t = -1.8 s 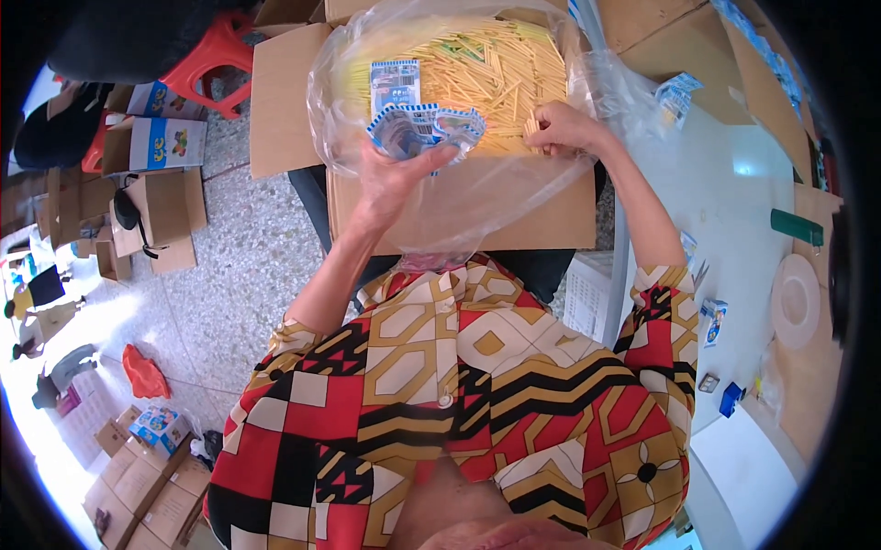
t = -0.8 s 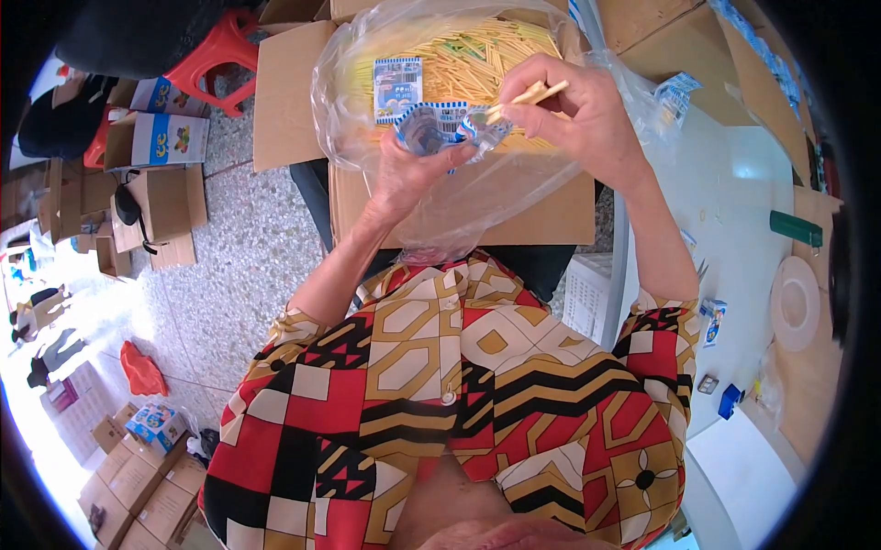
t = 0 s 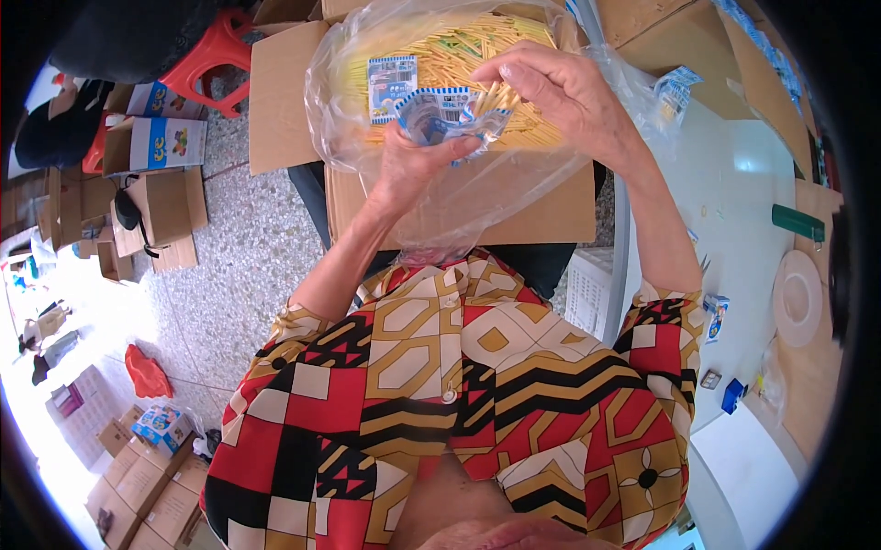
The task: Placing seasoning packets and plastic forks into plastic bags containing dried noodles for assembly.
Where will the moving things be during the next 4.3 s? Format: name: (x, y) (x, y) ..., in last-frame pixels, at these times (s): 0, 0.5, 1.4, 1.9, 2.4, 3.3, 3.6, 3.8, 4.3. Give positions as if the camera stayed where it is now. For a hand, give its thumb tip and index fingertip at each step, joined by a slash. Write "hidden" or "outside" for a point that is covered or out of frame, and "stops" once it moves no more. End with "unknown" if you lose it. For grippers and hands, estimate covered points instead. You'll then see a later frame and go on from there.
stack of blue-and-white plastic pouches: (429, 115) (376, 125) (192, 371) (177, 284) (401, 111) (450, 81) (521, 82) (543, 88) (515, 87)
blue-and-white plastic pouch: (486, 126) (432, 127) (210, 395) (360, 213) (472, 113) (538, 78) (660, 105) (723, 115) (696, 105)
bunch of yellow sticks: (493, 102) (435, 105) (199, 401) (359, 199) (473, 99) (539, 95) (676, 109) (719, 121) (694, 113)
left hand: (475, 139)/(461, 108) (426, 143)/(407, 112) (232, 421)/(211, 371) (208, 325)/(173, 261) (447, 136)/(432, 104) (510, 106)/(497, 71) (549, 101)/(537, 73) (567, 103)/(557, 79) (547, 102)/(538, 78)
right hand: (505, 72)/(482, 70) (476, 70)/(480, 65) (380, 147)/(389, 146) (56, 325)/(42, 304) (499, 61)/(489, 52) (588, 85)/(585, 71) (702, 105)/(701, 91) (747, 132)/(748, 122) (712, 112)/(710, 105)

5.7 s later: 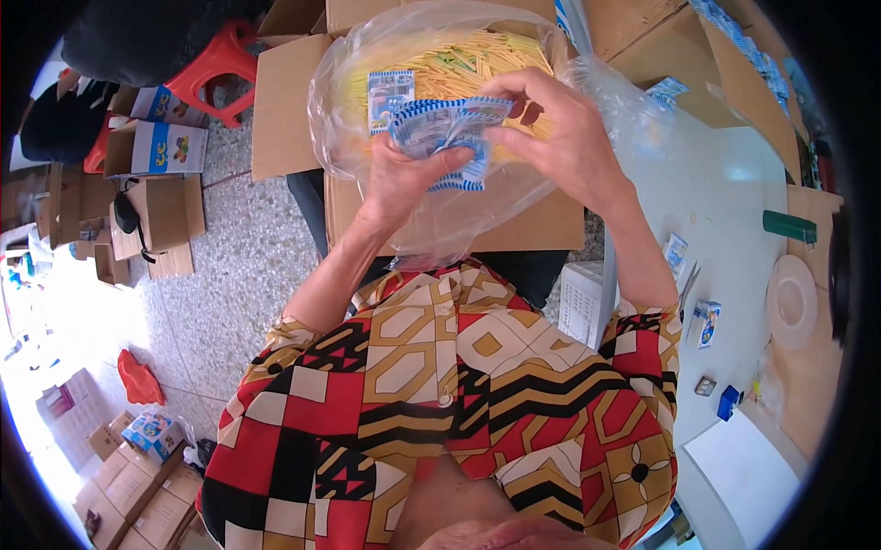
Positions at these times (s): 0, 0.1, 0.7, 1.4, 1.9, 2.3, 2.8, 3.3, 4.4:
stack of blue-and-white plastic pouches: (427, 133) (422, 132) (393, 131) (394, 121) (451, 130) (409, 125) (444, 138) (460, 145) (445, 145)
blue-and-white plastic pouch: (476, 124) (475, 124) (437, 121) (444, 107) (513, 131) (464, 118) (503, 141) (507, 147) (485, 152)
bunch of yellow sticks: hidden hidden hidden hidden hidden (548, 82) (582, 92) (568, 108) (526, 121)
left hand: (469, 153)/(461, 118) (468, 151)/(460, 118) (438, 147)/(421, 113) (442, 135)/(424, 102) (498, 156)/(479, 114) (460, 146)/(444, 110) (487, 163)/(477, 127) (493, 163)/(487, 141) (481, 169)/(476, 138)
right hand: (494, 131)/(494, 98) (498, 132)/(497, 95) (541, 80)/(543, 77) (510, 63)/(504, 51) (545, 74)/(543, 67) (538, 85)/(538, 86) (567, 97)/(561, 92) (547, 115)/(542, 109) (514, 135)/(511, 124)

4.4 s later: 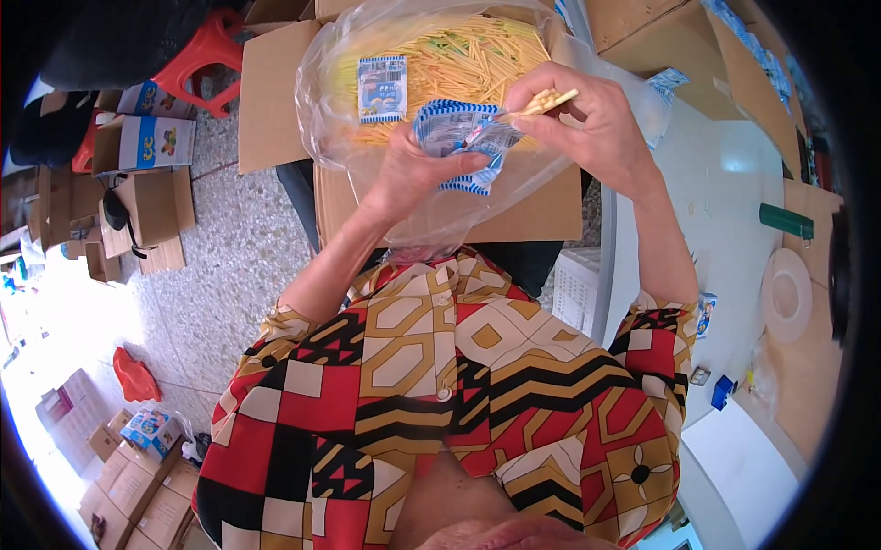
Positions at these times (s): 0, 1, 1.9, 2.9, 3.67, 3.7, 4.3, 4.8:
stack of blue-and-white plastic pouches: (446, 132) (450, 107) (509, 113) (563, 123) (482, 116) (479, 116) (422, 112) (414, 122)
blue-and-white plastic pouch: (490, 140) (503, 105) (604, 111) (671, 141) (655, 130) stops
bunch of yellow sticks: (537, 107) (500, 111) (587, 125) (669, 146) (655, 132) stops
left hand: (484, 158)/(479, 125) (503, 135)/(490, 93) (529, 130)/(519, 96) (578, 138)/(570, 112) (509, 135)/(507, 107) (506, 136)/(503, 106) (472, 143)/(464, 103) (462, 153)/(450, 112)
right hand: (522, 123)/(519, 110) (570, 74)/(528, 39) (655, 123)/(643, 109) (688, 135)/(689, 133) (524, 121)/(540, 114) (524, 120)/(540, 113) (505, 128)/(509, 91) (492, 133)/(495, 112)

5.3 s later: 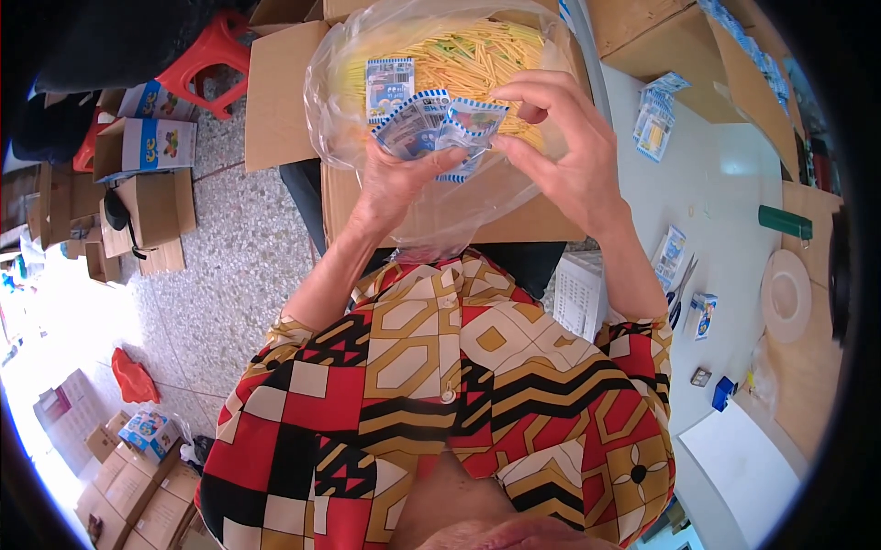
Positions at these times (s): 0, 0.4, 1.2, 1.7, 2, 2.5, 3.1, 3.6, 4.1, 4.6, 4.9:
stack of blue-and-white plastic pouches: (412, 128) (420, 138) (433, 142) (464, 168) (471, 167) (480, 173) (458, 188) (436, 177) (408, 146) (407, 143) (405, 138)
blue-and-white plastic pouch: (472, 131) (470, 157) (477, 152) (501, 179) (507, 180) (514, 184) (495, 197) (475, 191) (458, 156) (454, 152) (457, 146)
bunch of yellow sticks: hidden hidden hidden hidden hidden hidden hidden hidden hidden (515, 55) (529, 96)
large clear plastic liner bag: (443, 107) (443, 107) (449, 110) (458, 114) (464, 115) (467, 114) (451, 107) stops
left hand: (465, 151)/(453, 114) (462, 161)/(453, 132) (472, 167)/(460, 134) (492, 191)/(485, 163) (497, 194)/(490, 165) (506, 196)/(499, 171) (475, 204)/(475, 190) (462, 205)/(459, 184) (444, 174)/(435, 141) (446, 168)/(436, 135) (443, 164)/(433, 133)
right hand: (498, 140)/(502, 104) (503, 178)/(508, 161) (594, 143)/(595, 124) (603, 139)/(587, 135) (599, 171)/(599, 162) (592, 161)/(592, 155) (597, 185)/(596, 174) (528, 83)/(529, 74) (507, 67)/(500, 52) (511, 66)/(515, 60) (518, 104)/(520, 104)

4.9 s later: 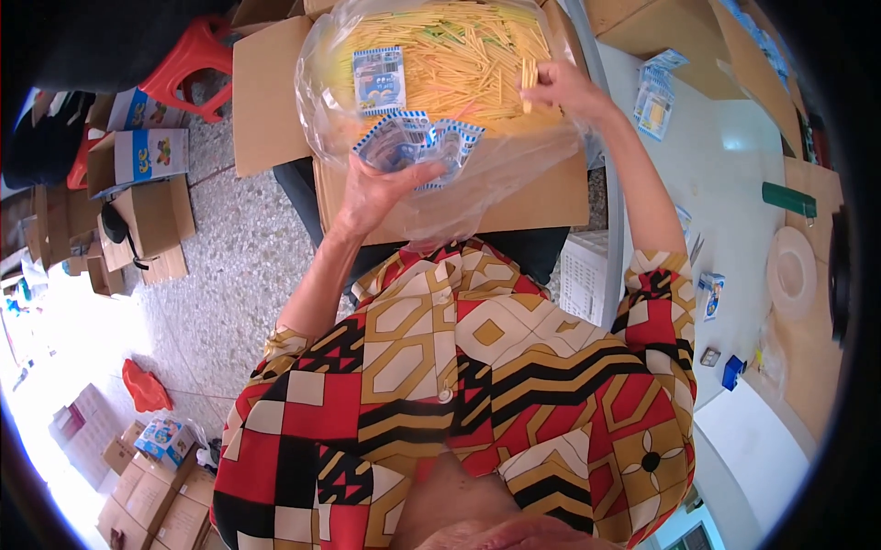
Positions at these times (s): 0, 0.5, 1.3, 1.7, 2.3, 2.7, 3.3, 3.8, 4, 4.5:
stack of blue-and-white plastic pouches: (394, 142) (418, 137) (411, 136) (410, 120) (423, 133) (402, 115) (422, 118) (442, 126) (422, 110) (422, 118)
blue-and-white plastic pouch: (453, 147) (478, 141) (455, 126) (470, 117) (491, 134) (459, 106) (476, 103) (481, 111) (466, 133) (471, 123)
bunch of yellow sticks: (529, 84) (566, 83) (519, 79) (533, 92) (546, 87) (552, 120) (538, 97) (522, 103) (513, 137) (547, 98)
left hand: (438, 168)/(425, 134) (455, 161)/(447, 137) (436, 137)/(417, 130) (449, 131)/(438, 111) (460, 151)/(451, 123) (441, 124)/(436, 107) (445, 120)/(429, 127) (464, 147)/(458, 139) (452, 137)/(450, 117) (452, 143)/(444, 122)
right hand: (516, 93)/(519, 92) (552, 94)/(541, 87) (505, 89)/(493, 83) (517, 105)/(509, 97) (531, 100)/(522, 93) (538, 133)/(530, 123) (518, 119)/(509, 95) (510, 120)/(508, 102) (508, 141)/(498, 131) (523, 122)/(514, 110)

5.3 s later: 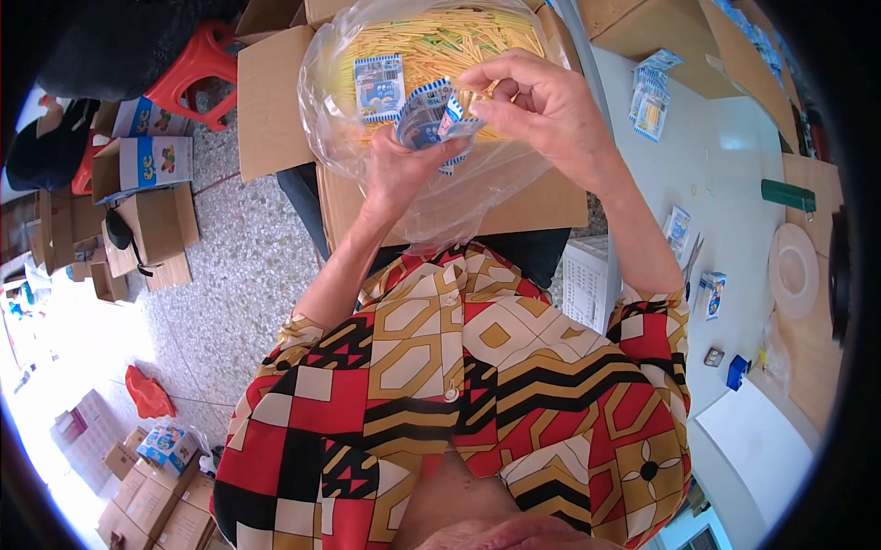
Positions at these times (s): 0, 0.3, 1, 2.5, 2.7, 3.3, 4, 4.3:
stack of blue-and-white plastic pouches: (423, 115) (425, 110) (438, 112) (557, 126) (557, 127) (594, 143) (656, 164) (652, 159)
blue-and-white plastic pouch: (461, 117) (471, 112) (492, 131) (707, 157) (701, 155) (712, 155) (734, 151) (734, 151)
bunch of yellow sticks: (475, 100) (481, 102) (492, 127) (707, 157) (699, 157) (708, 158) (734, 152) (734, 152)
left hand: (461, 140)/(451, 120) (465, 138)/(451, 105) (475, 143)/(467, 111) (564, 134)/(559, 114) (566, 135)/(560, 115) (603, 148)/(597, 125) (661, 171)/(660, 161) (657, 168)/(658, 160)
right hand: (481, 106)/(470, 90) (506, 91)/(488, 77) (511, 125)/(497, 107) (714, 157)/(712, 148) (709, 156)/(707, 147) (721, 159)/(720, 151) (696, 149)/(685, 128) (693, 136)/(676, 121)

